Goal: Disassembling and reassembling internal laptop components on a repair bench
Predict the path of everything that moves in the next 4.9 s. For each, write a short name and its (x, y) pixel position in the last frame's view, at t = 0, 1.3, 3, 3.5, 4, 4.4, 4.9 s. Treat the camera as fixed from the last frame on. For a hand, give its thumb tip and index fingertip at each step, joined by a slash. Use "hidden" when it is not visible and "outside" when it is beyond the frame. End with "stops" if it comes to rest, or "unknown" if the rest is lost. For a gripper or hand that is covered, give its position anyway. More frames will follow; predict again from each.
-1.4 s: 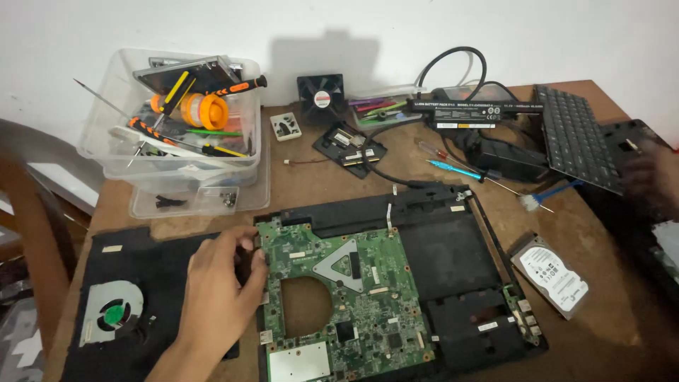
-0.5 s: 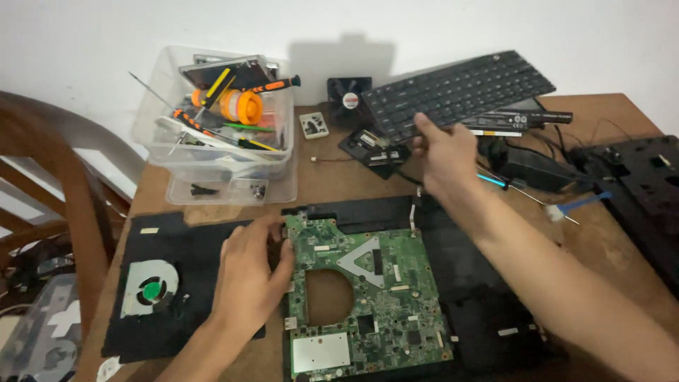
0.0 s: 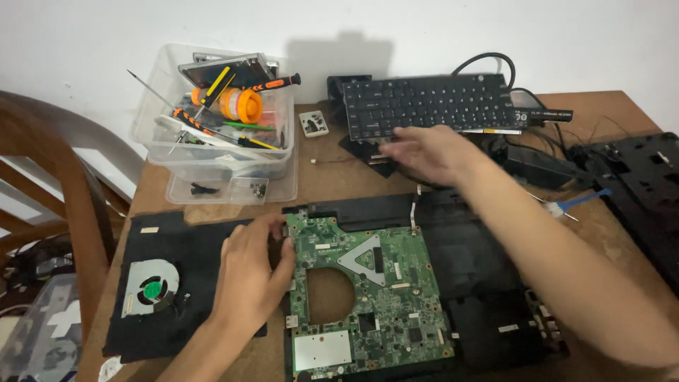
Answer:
black laptop keyboard: (430, 105) (432, 119) stops
sticker-covered laptop lid and palmrest assembly: (642, 196) (670, 216) hidden hidden (578, 183) (522, 265) (488, 279)
left hand: (285, 242)/(284, 223) (282, 247)/(279, 226) (283, 246)/(280, 222) (279, 245)/(275, 237) (328, 197)/(384, 192) (335, 239)/(376, 241) (342, 283)/(348, 252)
right hand: (397, 131)/(391, 141) (605, 228)/(652, 202) unknown

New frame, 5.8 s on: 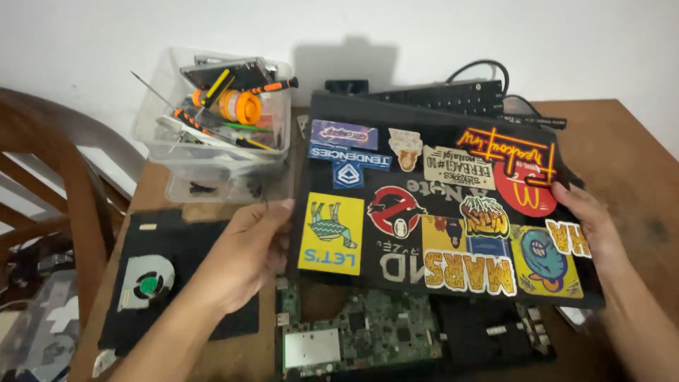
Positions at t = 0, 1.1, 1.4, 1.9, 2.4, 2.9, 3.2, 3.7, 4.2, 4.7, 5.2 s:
sticker-covered laptop lid and palmrest assembly: (440, 202) (468, 194) (458, 185) (464, 178) (473, 177) (473, 195) (462, 210) (444, 211) (446, 217) (450, 209) (435, 218)
left hand: (290, 202)/(301, 222) (307, 148)/(281, 122) (308, 157)/(260, 108) (309, 139)/(304, 177) (243, 175)/(274, 166) (229, 228)/(233, 237) (223, 232)/(218, 221) (284, 236)/(277, 216) (282, 245)/(278, 219) (270, 231)/(277, 218) (299, 197)/(303, 192)
right hand: (552, 187)/(536, 177) (551, 192)/(514, 190) (544, 211)/(534, 201) (560, 200)/(540, 196) (589, 204)/(567, 192) (586, 212)/(563, 203) (564, 209)/(543, 211) (546, 207)/(520, 207) (551, 214)/(523, 212) (547, 205)/(511, 213) (544, 208)/(522, 207)

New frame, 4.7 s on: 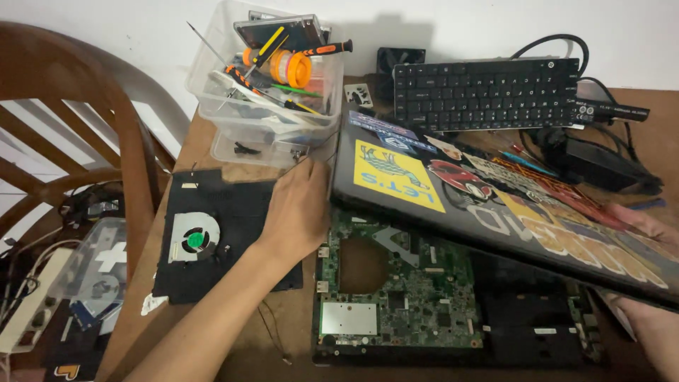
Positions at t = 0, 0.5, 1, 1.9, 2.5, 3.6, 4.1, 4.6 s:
sticker-covered laptop lid and palmrest assembly: (499, 202) (479, 209) (476, 213) (471, 209) (468, 210) (468, 204) stops
left hand: (311, 204)/(320, 191) (347, 171)/(351, 167) (318, 166)/(325, 157) (324, 165)/(328, 163) (312, 168)/(302, 181) (319, 200)/(324, 195) (327, 193)/(337, 174) (328, 185)/(338, 168)
right hand: (619, 208)/(571, 212) (613, 211)/(584, 208) (598, 204)/(558, 205) (593, 200)/(562, 205) (591, 199)/(562, 203) (589, 199)/(560, 206) (585, 199)/(552, 219) (586, 198)/(547, 223)

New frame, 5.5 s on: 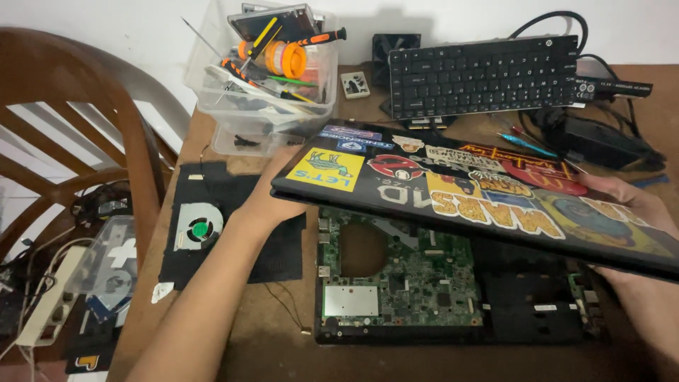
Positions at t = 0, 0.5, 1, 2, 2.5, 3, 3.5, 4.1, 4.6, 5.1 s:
sticker-covered laptop lid and palmrest assembly: (463, 187) (466, 191) (469, 191) (461, 188) (468, 185) (461, 181) (476, 141) (475, 125) (465, 93) (467, 71)
left hand: (332, 181)/(336, 153) (327, 193)/(336, 168) (323, 191)/(338, 172) (338, 217)/(336, 151) (331, 187)/(314, 156) (320, 138)/(321, 120) (327, 151)/(328, 129) (327, 156)/(324, 153) (330, 150)/(332, 144) (344, 150)/(320, 159)
right hand: (587, 177)/(552, 187) (584, 177)/(545, 183) (587, 178)/(548, 182) (579, 180)/(545, 184) (589, 178)/(555, 181) (590, 176)/(570, 184) (626, 123)/(588, 130) (632, 87)/(577, 164) (636, 121)/(602, 141) (614, 105)/(617, 137)

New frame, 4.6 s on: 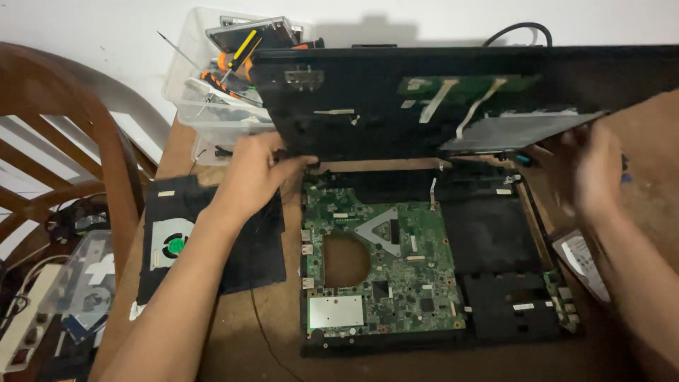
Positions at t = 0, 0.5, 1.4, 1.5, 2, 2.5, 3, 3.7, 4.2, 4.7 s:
sticker-covered laptop lid and palmrest assembly: (440, 101) (441, 81) (423, 74) (421, 77) (418, 77) (409, 79) (410, 80) (420, 71) (424, 112) (407, 128)
short white ribbon cable: (433, 191) (433, 191) (433, 191) (433, 191) (433, 191) (433, 191) (440, 178) (434, 185) (431, 231) (431, 231)
left hand: (311, 159)/(312, 153) (324, 159)/(300, 168) (321, 139)/(320, 114) (323, 135)/(324, 102) (321, 114)/(318, 81) (432, 189)/(409, 181) (441, 181)/(439, 183) (429, 184)/(432, 189) (349, 128)/(304, 93) (317, 141)/(312, 121)
right hand: (600, 126)/(571, 144) (578, 112)/(582, 142) (564, 94)/(546, 112) (563, 92)/(545, 111) (552, 94)/(533, 93) (555, 93)/(539, 98) (552, 91)/(532, 100) (556, 90)/(538, 105) (545, 122)/(544, 157) (536, 141)/(522, 146)

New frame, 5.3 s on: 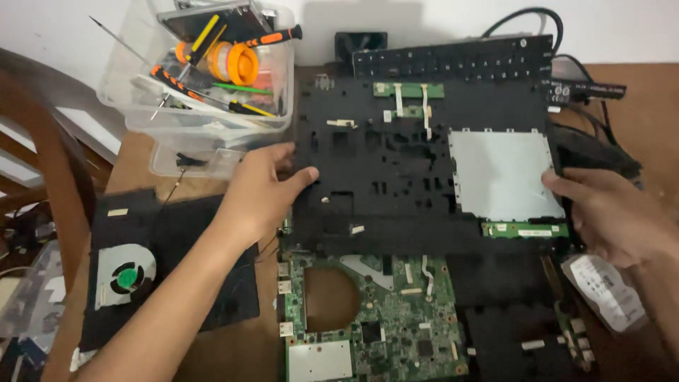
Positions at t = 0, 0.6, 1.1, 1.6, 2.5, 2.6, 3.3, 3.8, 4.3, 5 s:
sticker-covered laptop lid and palmrest assembly: (424, 161) (408, 152) (414, 153) (414, 140) stops
short white ribbon cable: (428, 276) (428, 276) (428, 276) (428, 276) (464, 215) (461, 211) (464, 204) (458, 208) stops
left hand: (317, 167)/(302, 142) (299, 158)/(306, 150) (392, 268)/(409, 265) (397, 252)/(414, 233) (453, 226)/(455, 215) (456, 218)/(460, 211) (453, 203)/(455, 219) (449, 207)/(454, 212) (446, 204)/(453, 210) (442, 204)/(452, 208)
right hand: (547, 173)/(546, 184) (535, 165)/(532, 158) (532, 176)/(545, 143) (537, 149)/(547, 130) (531, 141)/(548, 140) (530, 141)/(547, 138) (505, 192)/(504, 195) (482, 210)/(480, 203) stops

